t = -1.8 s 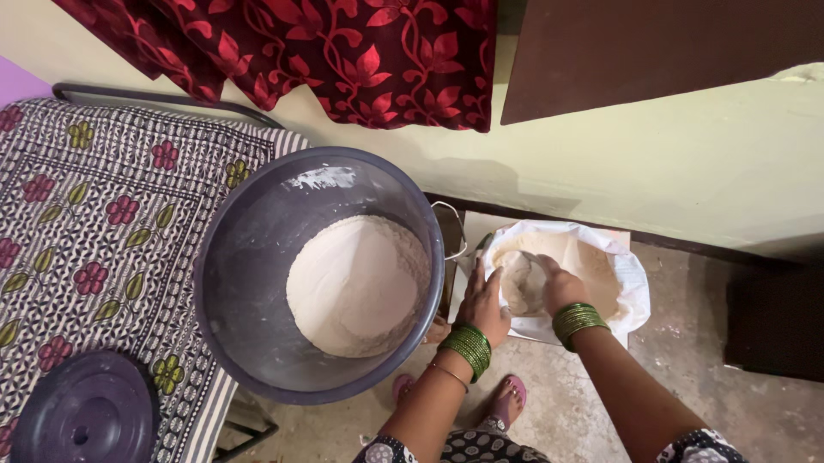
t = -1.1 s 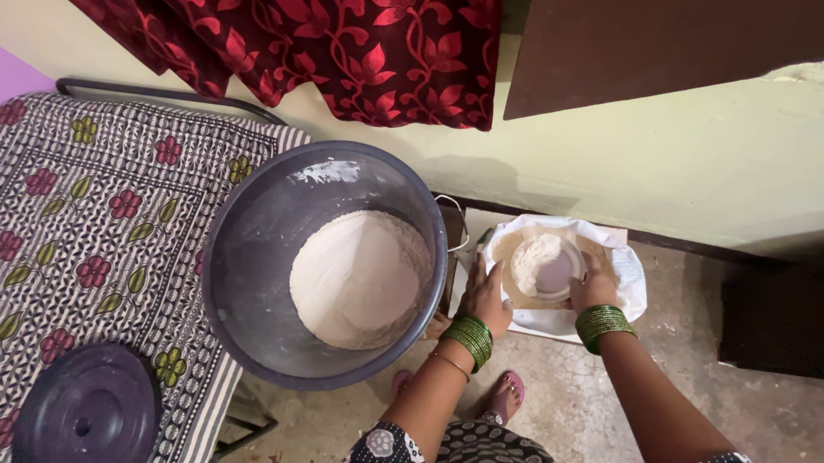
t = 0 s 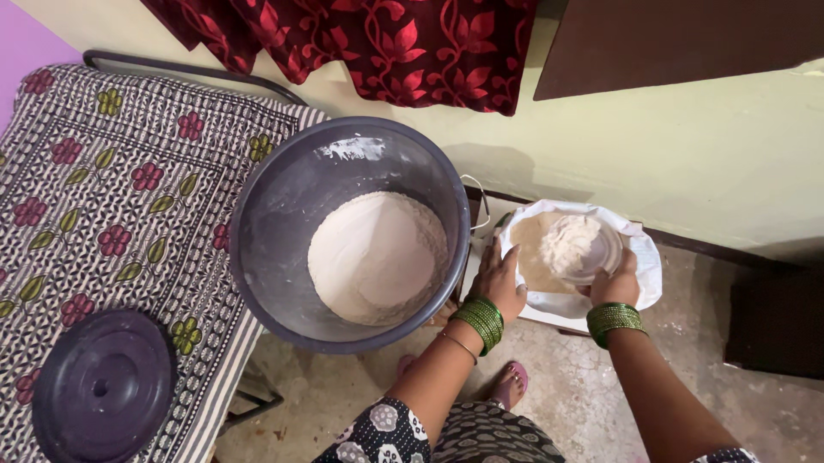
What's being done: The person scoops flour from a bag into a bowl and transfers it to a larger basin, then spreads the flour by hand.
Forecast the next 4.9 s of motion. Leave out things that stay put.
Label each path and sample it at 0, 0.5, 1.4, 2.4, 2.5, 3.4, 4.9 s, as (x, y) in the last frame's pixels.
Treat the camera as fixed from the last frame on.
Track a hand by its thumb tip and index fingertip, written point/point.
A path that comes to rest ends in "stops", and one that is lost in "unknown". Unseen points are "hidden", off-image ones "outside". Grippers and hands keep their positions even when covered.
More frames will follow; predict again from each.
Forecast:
small steel bowl: (583, 250) (581, 251) (572, 225) (476, 202) (465, 202) (411, 210) (395, 207)
left hand: (523, 287)/(515, 244) (523, 289)/(515, 246) (516, 255)/(501, 204) (388, 250)/(359, 210) (378, 252)/(347, 213) (311, 260)/(284, 226) (319, 260)/(300, 228)
right hand: (600, 271)/(617, 247) (590, 275)/(607, 253) (592, 248)/(604, 226) (495, 223)/(508, 197) (484, 222)/(496, 195) (428, 224)/(439, 199) (418, 219)/(419, 196)

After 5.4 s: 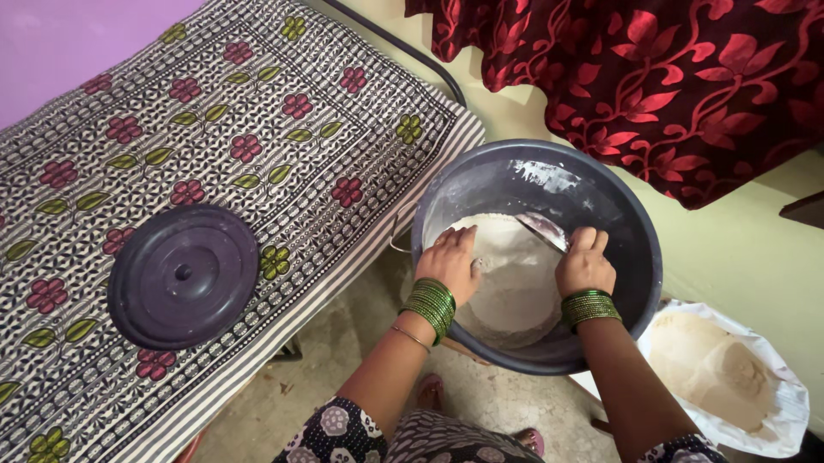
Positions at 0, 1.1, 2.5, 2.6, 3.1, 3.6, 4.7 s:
small steel bowl: (543, 234) (547, 234) (572, 238) (564, 237) (581, 237) (618, 245) (773, 368)
left hand: (475, 264)/(472, 225) (475, 267)/(471, 227) (522, 245)/(506, 186) (526, 253)/(515, 189) (520, 249)/(506, 186) (555, 266)/(554, 207) (706, 345)/(735, 291)
right hand: (574, 242)/(578, 238) (577, 250)/(583, 237) (604, 256)/(621, 252) (598, 262)/(614, 248) (614, 263)/(628, 258) (641, 273)/(669, 267) (787, 404)/outside

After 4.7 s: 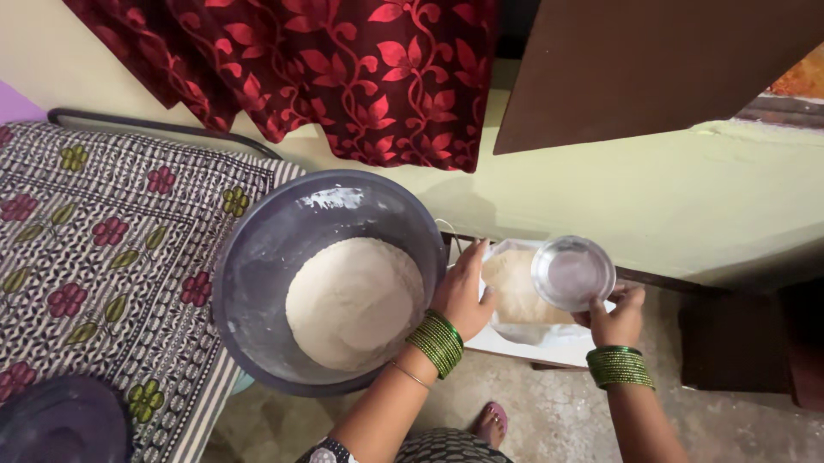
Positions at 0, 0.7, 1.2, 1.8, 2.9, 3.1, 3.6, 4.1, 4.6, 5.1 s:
small steel bowl: (573, 273) (547, 284) (535, 276) (531, 265) (520, 302) (521, 303) (533, 287) (547, 286) (538, 292) (537, 290)
left hand: (488, 290)/(482, 237) (500, 331)/(502, 290) (522, 346)/(517, 328) (512, 351)/(524, 340) (510, 352)/(526, 340) (511, 349)/(529, 336) (509, 352)/(527, 336) (504, 343)/(512, 325) (495, 335)/(500, 317) (494, 333)/(498, 317)
right hand: (593, 297)/(617, 289) (574, 293)/(579, 282) (560, 278)/(557, 266) (551, 272)/(542, 262) (539, 308)/(534, 281) (542, 304)/(521, 287) (562, 287)/(567, 272) (567, 301)/(582, 286) (556, 308)/(571, 294) (557, 309)/(575, 291)

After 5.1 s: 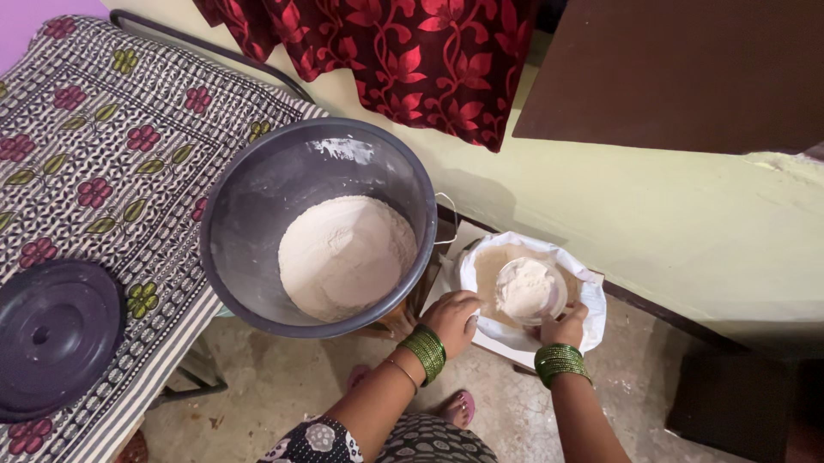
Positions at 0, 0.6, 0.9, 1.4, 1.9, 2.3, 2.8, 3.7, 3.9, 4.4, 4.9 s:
small steel bowl: (530, 291) (550, 294) (538, 286) (539, 285) (541, 283) (546, 269) (538, 244) (446, 223) (421, 222) (385, 220) (379, 222)
left hand: (472, 319)/(480, 304) (471, 317)/(482, 299) (472, 313)/(481, 297) (471, 312)/(482, 297) (473, 311)/(485, 296) (476, 308)/(488, 291) (473, 293)/(483, 273) (342, 260)/(339, 230) (308, 255)/(300, 224) (259, 242)/(249, 213) (266, 227)/(244, 178)
right hand: (545, 314)/(569, 301) (555, 321)/(580, 313) (547, 308)/(571, 299) (550, 305)/(573, 297) (554, 304)/(579, 295) (562, 292)/(586, 282) (556, 270)/(581, 257) (466, 242)/(491, 224) (442, 239)/(464, 221) (406, 234)/(426, 217) (399, 236)/(417, 215)

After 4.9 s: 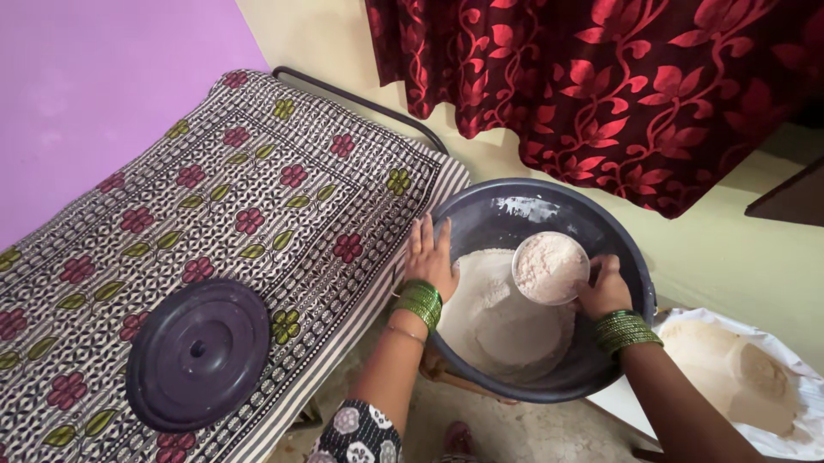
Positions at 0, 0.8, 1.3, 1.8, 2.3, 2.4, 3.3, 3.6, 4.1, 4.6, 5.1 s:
small steel bowl: (551, 268) (508, 260) (515, 254) (532, 272) (473, 291) (477, 289) (481, 301) (475, 321) (525, 319) (511, 290) (512, 280)
right hand: (575, 284)/(595, 264) (537, 268)/(530, 254) (544, 266)/(538, 255) (552, 271)/(557, 258) (497, 289)/(492, 275) (493, 291)/(489, 277) (497, 307)/(512, 284) (494, 309)/(475, 300) (534, 295)/(527, 286) (534, 290)/(541, 263) (514, 307)/(530, 282)

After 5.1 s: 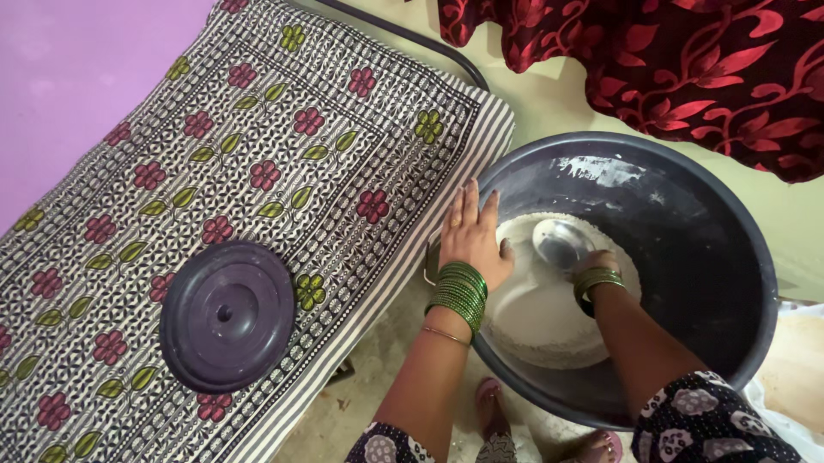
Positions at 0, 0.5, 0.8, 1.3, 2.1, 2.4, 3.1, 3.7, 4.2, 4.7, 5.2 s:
small steel bowl: (564, 246) (602, 264) (604, 261) (538, 240) (525, 312) (567, 278) (589, 313) (568, 264) (595, 243) (622, 256) (626, 253)
left hand: (504, 242)/(489, 187) (505, 242)/(490, 190) (508, 244)/(493, 193) (508, 243)/(493, 192) (505, 238)/(490, 187) (504, 241)/(490, 188) (504, 238)/(490, 188) (504, 239)/(491, 189) (504, 241)/(490, 188) (526, 235)/(496, 174) (590, 290)/(584, 211)
right hand: (565, 277)/(586, 248) (576, 292)/(598, 274) (573, 279)/(594, 264) (551, 261)/(561, 249) (530, 312)/(515, 295) (582, 256)/(562, 234) (586, 284)/(574, 267) (604, 257)/(586, 240) (631, 248)/(633, 244) (668, 265)/(682, 259) (664, 271)/(676, 263)

